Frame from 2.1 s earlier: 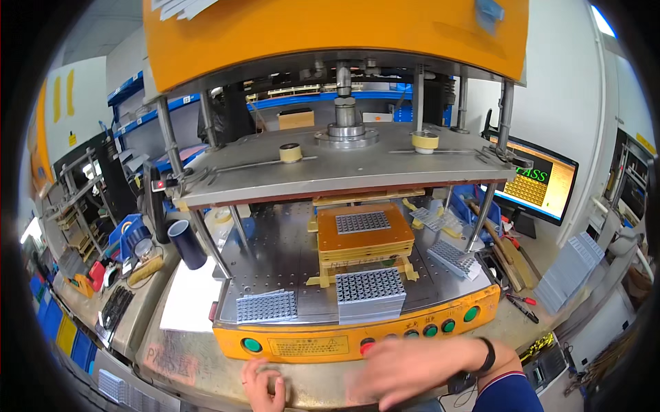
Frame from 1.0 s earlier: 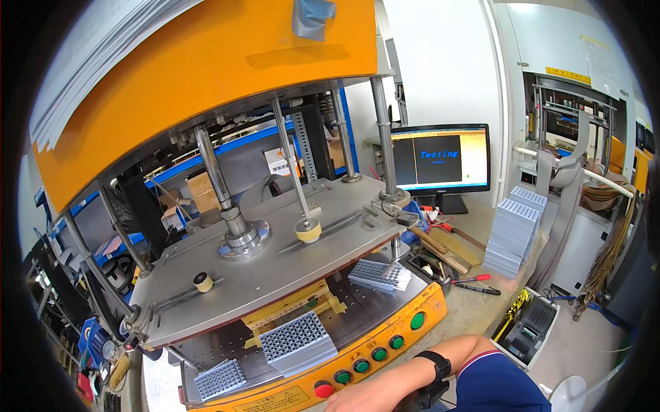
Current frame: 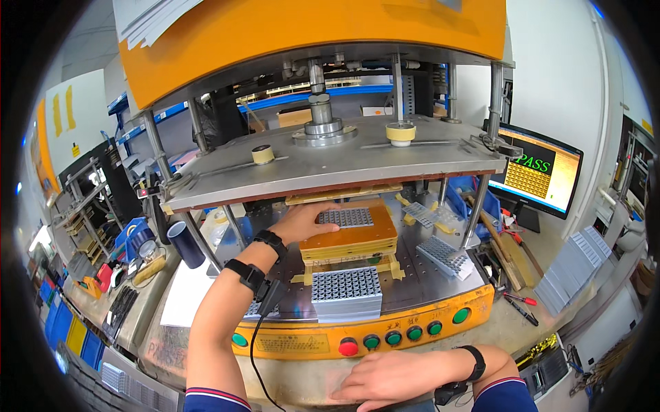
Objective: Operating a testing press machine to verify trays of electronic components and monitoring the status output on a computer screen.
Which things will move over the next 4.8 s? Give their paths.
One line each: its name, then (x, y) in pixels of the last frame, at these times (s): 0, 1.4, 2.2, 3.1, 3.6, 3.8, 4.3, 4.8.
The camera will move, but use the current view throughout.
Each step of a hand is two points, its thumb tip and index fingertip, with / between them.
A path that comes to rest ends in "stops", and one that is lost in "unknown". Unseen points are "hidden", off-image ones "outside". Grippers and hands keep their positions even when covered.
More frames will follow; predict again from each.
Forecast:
grey grid component tray: (345, 218) (257, 299) stops
grey grid component tray: (346, 284) (355, 216) (354, 217) (254, 299) stops
left hand: (338, 230)/(338, 207) (271, 376)/(267, 369) (271, 376)/(267, 370) (270, 365)/(259, 354) (270, 369)/(261, 360) (271, 367)/(264, 358) (261, 366)/(255, 358) (316, 255)/(314, 242)
right hand: outside/(344, 397) (354, 229)/(346, 215) (352, 228)/(343, 218) outside outside outside/(374, 411) outside outside

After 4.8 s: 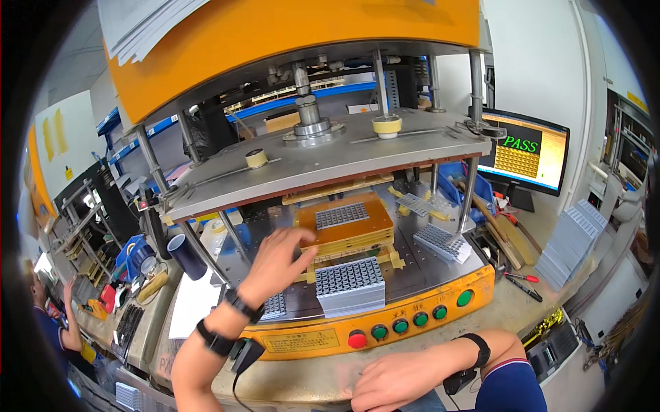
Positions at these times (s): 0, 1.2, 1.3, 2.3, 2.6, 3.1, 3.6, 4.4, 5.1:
grey grid component tray: (349, 276) (347, 278) (346, 279) (339, 214) stops
left hand: (311, 255)/(308, 242) (277, 372)/(273, 363) (291, 382)/(289, 375) (296, 379)/(294, 375) (296, 379)/(294, 375) (290, 377)/(283, 369) (274, 368)/(263, 360) (273, 372)/(271, 371) (271, 372)/(271, 372)
right hand: outside/(377, 411) (354, 294)/(349, 268) (354, 296)/(348, 269) (344, 225)/(334, 214) (342, 225)/(332, 216) (379, 397)/(347, 384) outside/(357, 411) outside/(354, 403) (437, 225)/(424, 184)

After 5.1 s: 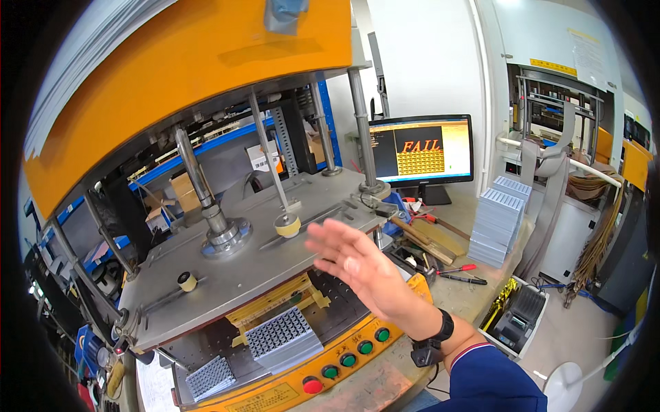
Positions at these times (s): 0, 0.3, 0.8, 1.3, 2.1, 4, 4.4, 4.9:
grey grid component tray: (256, 272) (256, 272) (256, 272) (256, 272) hidden (203, 326) (208, 374) (208, 374)
grey grid component tray: (278, 332) (278, 332) (278, 332) (278, 332) (278, 332) (278, 332) (281, 331) (252, 279)
left hand: outside outside outside outside outside (208, 344)/(193, 322) outside outside
right hand: (345, 266)/(323, 224) (356, 252)/(337, 212) (375, 218)/(352, 200) outside outside (354, 400)/(324, 389) (298, 348)/(279, 320) (271, 298)/(256, 282)

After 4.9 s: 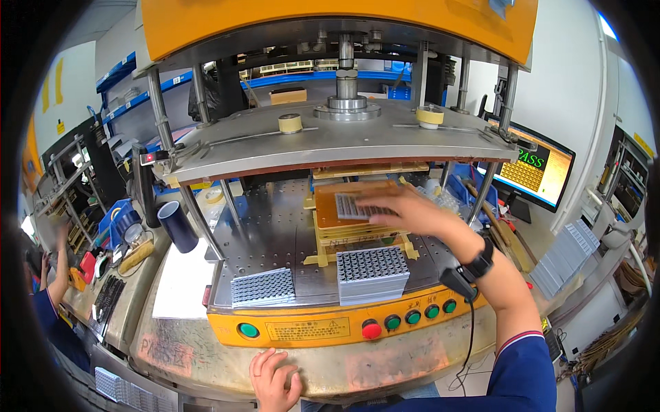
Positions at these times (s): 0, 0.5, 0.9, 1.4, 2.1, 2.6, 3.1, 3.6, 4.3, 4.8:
left hand: (296, 373)/(293, 368) (296, 374)/(294, 369) (294, 373)/(292, 370) (291, 369)/(292, 369) (294, 369)/(294, 369) (295, 369)/(293, 367) (294, 370)/(293, 368) (290, 368)/(287, 363) (275, 361)/(271, 359) (275, 360)/(273, 359)
right hand: (371, 231)/(359, 211) (365, 210)/(354, 199) (364, 212)/(352, 203) (368, 225)/(356, 202) (364, 203)/(354, 193) (364, 207)/(353, 199) (361, 209)/(352, 202) (390, 343)/(389, 331) outside/(403, 394) (394, 406)/(394, 390)

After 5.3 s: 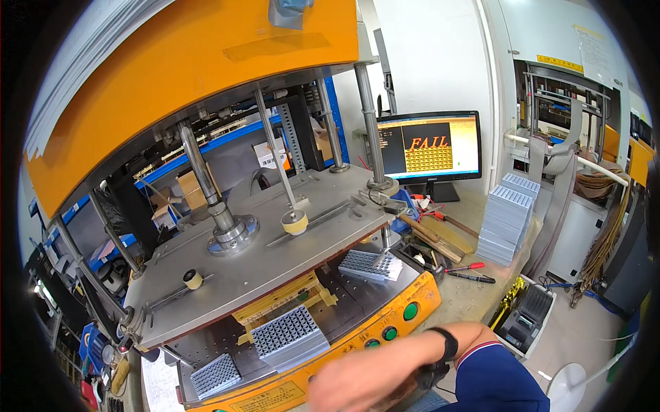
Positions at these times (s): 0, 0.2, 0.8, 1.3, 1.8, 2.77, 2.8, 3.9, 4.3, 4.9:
right hand: outside/(324, 405) (343, 283)/(333, 220) (364, 374)/(313, 349) outside outside outside outside (329, 395)/(269, 341) (242, 316)/(238, 271) (241, 302)/(240, 263)

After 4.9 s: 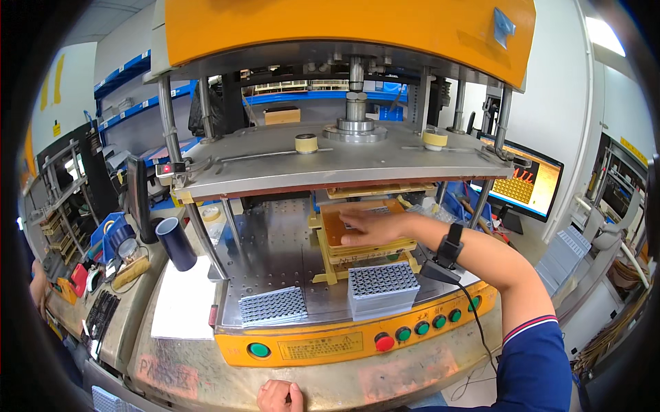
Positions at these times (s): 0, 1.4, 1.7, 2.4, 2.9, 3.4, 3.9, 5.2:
grey grid component tray: (365, 217) hidden hidden hidden (381, 217) (374, 216) stops
left hand: (295, 386)/(294, 391) (284, 381)/(283, 374) (282, 380)/(279, 377) (291, 392)/(292, 389) (311, 336)/(308, 308) (354, 234)/(340, 205) (354, 235)/(346, 210) (351, 235)/(344, 210)
right hand: (343, 240)/(342, 206) outside outside/(392, 411) (464, 276)/(447, 241) (442, 399)/(406, 383) outside/(396, 402) (425, 405)/(397, 395) (420, 406)/(398, 396)

